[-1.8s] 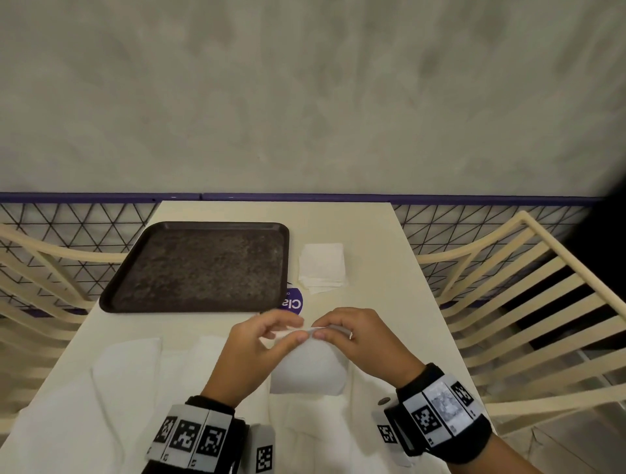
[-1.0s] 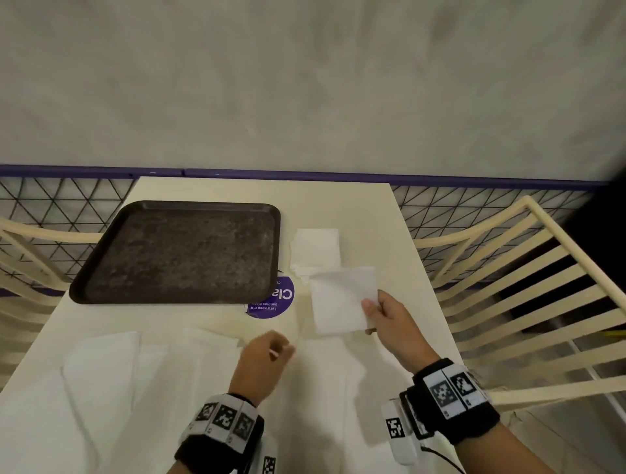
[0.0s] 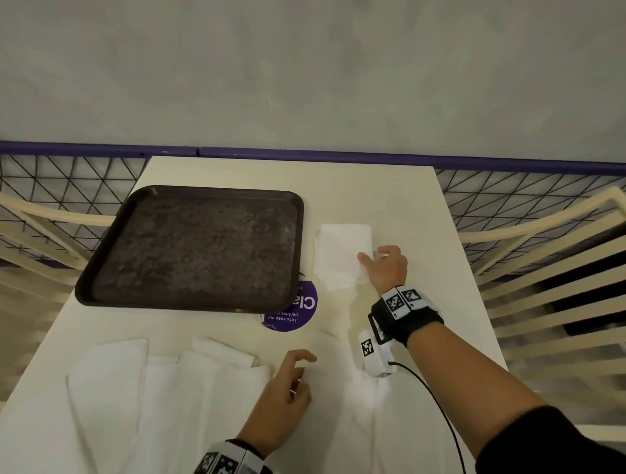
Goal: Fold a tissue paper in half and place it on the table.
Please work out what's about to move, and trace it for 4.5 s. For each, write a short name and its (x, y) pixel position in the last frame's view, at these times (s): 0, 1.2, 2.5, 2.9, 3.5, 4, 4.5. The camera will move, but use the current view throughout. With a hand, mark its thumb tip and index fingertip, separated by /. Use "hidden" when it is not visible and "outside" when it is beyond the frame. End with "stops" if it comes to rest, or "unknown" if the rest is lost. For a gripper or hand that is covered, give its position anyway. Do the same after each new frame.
white tissue paper: (331, 396) (314, 459) outside outside outside outside (381, 315)
left hand: (306, 383)/(318, 362) (281, 411)/(290, 381) (271, 444)/(268, 434) outside (262, 472)/outside outside (346, 417)/(334, 426)
right hand: (361, 253)/(378, 251) (342, 394)/(326, 379) (325, 429)/(314, 434) outside outside outside (411, 317)/(410, 317)

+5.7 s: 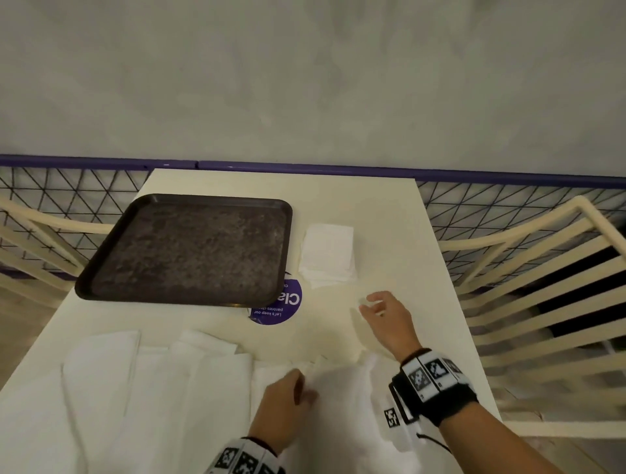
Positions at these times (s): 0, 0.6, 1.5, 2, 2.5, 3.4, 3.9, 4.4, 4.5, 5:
white tissue paper: (337, 415) (314, 396) (337, 434) (342, 447) (330, 462) (328, 462) (344, 412) (377, 359) (378, 358) (345, 270)
left hand: (316, 388)/(301, 396) (281, 358)/(298, 359) (274, 375)/(300, 378) (307, 379)/(311, 373) (330, 409)/(327, 397) (319, 397)/(318, 412) (293, 370)/(298, 379) (367, 415)/(340, 391) (366, 418)/(342, 390) (318, 396)/(305, 389)
right hand: (361, 304)/(366, 299) (332, 384)/(338, 391) (368, 374)/(366, 404) (370, 380)/(362, 421) (328, 396)/(328, 394) (351, 384)/(352, 397) (367, 381)/(396, 403) (397, 351)/(406, 352) (396, 352)/(405, 353) (364, 279)/(366, 277)

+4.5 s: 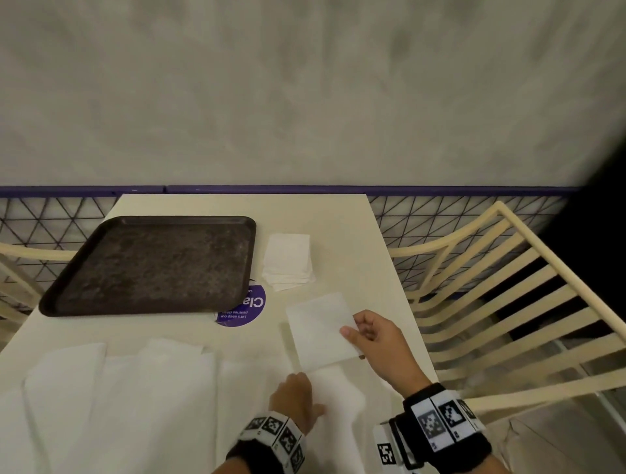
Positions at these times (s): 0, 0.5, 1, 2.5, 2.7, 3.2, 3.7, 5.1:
white tissue paper: (323, 330) (299, 268) (291, 251) stops
white tissue paper: hidden (298, 377) (252, 377) (275, 388) (275, 386) (271, 390) (268, 390) (311, 335)
left hand: (325, 398)/(304, 378) (279, 380)/(267, 375) (251, 375)/(251, 370) (231, 356)/(248, 357) (226, 352)/(242, 344) (251, 344)/(256, 354) (264, 357)/(263, 355) (269, 337)/(262, 330)
right hand: (341, 328)/(348, 328) (316, 274)/(317, 271) (302, 252)/(310, 251) (300, 341)/(294, 347) (300, 345)/(298, 347) (298, 342)/(293, 358) (272, 349)/(270, 352) (331, 325)/(346, 343)

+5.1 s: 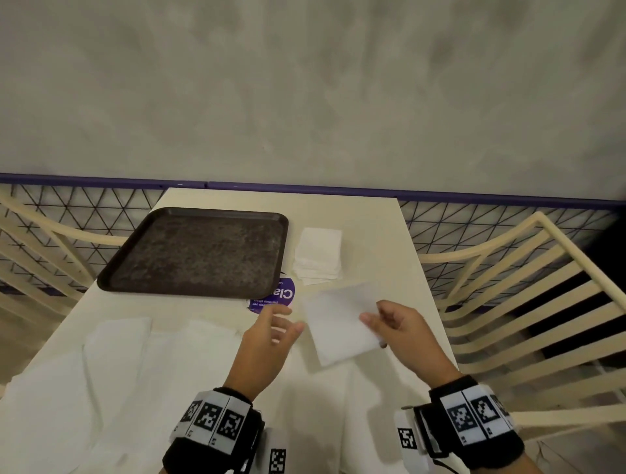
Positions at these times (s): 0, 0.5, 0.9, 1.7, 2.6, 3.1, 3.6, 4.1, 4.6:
white tissue paper: (341, 324) (351, 306) (335, 260) (320, 247) stops
white tissue paper: hidden (361, 396) (360, 383) (254, 313) (282, 320) (272, 354) (275, 341) (290, 366) (279, 362)
left hand: (302, 322)/(296, 315) (375, 390)/(352, 365) (359, 368)/(356, 367) (256, 309)/(229, 280) (256, 318)/(260, 300) (262, 326)/(262, 303) (258, 327)/(263, 304) (257, 332)/(266, 319) (258, 322)/(264, 315)
right hand: (361, 316)/(376, 333) (372, 307)/(368, 310) (355, 268)/(352, 262) (333, 249)/(348, 244) (308, 309)/(295, 301) (304, 318)/(291, 317) (307, 323)/(297, 316) (323, 324)/(310, 336) (323, 335)/(302, 329)

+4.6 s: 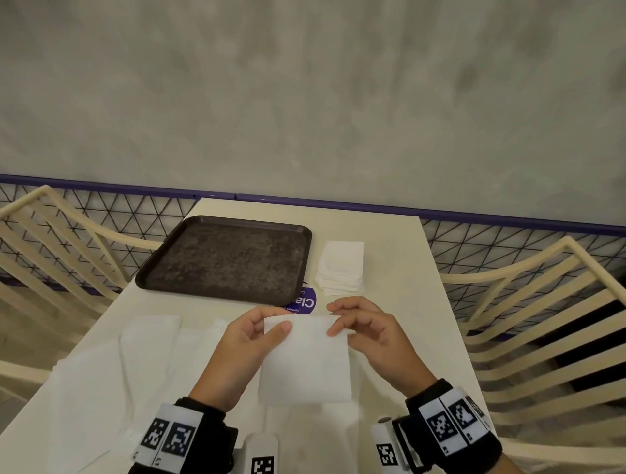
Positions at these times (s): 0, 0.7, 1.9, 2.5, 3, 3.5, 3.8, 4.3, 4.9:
white tissue paper: (306, 360) (306, 365) (299, 352) (343, 248) (341, 256) stops
white tissue paper: hidden hidden hidden (332, 392) (323, 391) (293, 392) (274, 402) (270, 386) (264, 389)
left hand: (287, 321)/(293, 315) (309, 336)/(307, 343) (285, 322)/(288, 325) (331, 389)/(307, 366) (309, 369)/(299, 372) (270, 360)/(260, 368) (247, 369)/(236, 350) (251, 343)/(249, 331) (251, 345)/(244, 348)
right hand: (348, 338)/(328, 330) (314, 333)/(308, 330) (326, 340)/(327, 340) (361, 254)/(365, 255) (356, 272)/(367, 268) (313, 347)/(308, 356) (291, 376)/(298, 359) (289, 367)/(301, 364) (274, 359)/(290, 313)

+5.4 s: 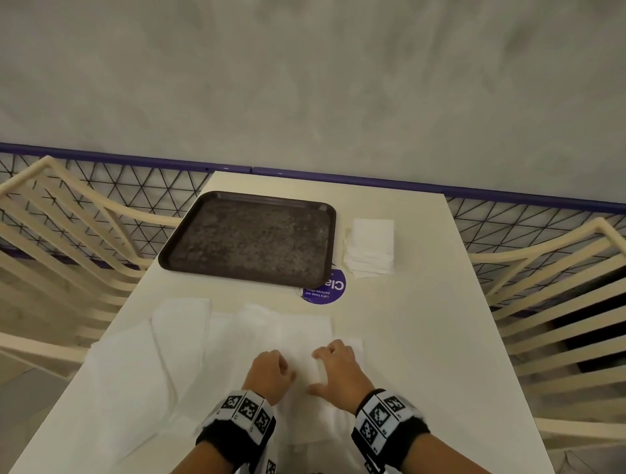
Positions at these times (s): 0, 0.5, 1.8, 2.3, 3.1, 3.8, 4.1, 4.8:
white tissue paper: (304, 376) (307, 361) (316, 356) (319, 357) (311, 356) (346, 373) (345, 364) (376, 233)
left hand: (294, 368)/(286, 368) (297, 345)/(293, 325) (277, 311)/(299, 312) (301, 324)/(303, 307) (313, 323)/(316, 314) (316, 338)/(332, 334) (308, 339)/(314, 331) (300, 375)/(265, 355)
right hand: (305, 384)/(312, 350) (318, 342)/(329, 331) (352, 328)/(327, 340) (353, 329)/(344, 351) (321, 323)/(318, 324) (360, 327)/(360, 330) (361, 351)/(365, 358) (392, 238)/(394, 241)

